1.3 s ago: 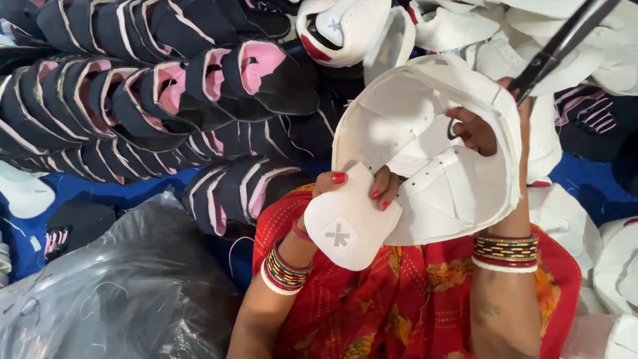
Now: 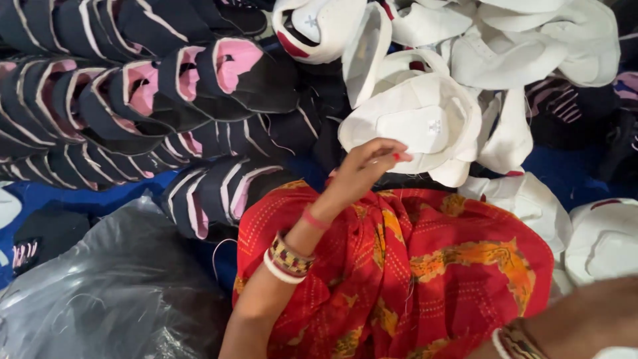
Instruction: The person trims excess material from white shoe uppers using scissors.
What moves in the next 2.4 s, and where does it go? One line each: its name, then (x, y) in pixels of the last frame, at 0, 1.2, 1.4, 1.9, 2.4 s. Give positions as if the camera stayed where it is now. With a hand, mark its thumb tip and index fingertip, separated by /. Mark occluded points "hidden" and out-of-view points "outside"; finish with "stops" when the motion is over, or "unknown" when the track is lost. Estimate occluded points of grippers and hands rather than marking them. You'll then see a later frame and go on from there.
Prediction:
black scissors: hidden (519, 135) (531, 154) (443, 190) (465, 179)
white shoe upper with red heel tab: hidden (436, 169) (440, 159) (381, 180) (391, 185)
left hand: (392, 158)/(404, 147) (431, 196)/(442, 152) (428, 185)/(431, 165) (366, 137)/(368, 126) (379, 145)/(383, 135)
right hand: (632, 274)/(620, 264) (464, 158)/(491, 150) (467, 156)/(493, 159) (433, 222)/(466, 193) (440, 205)/(471, 184)

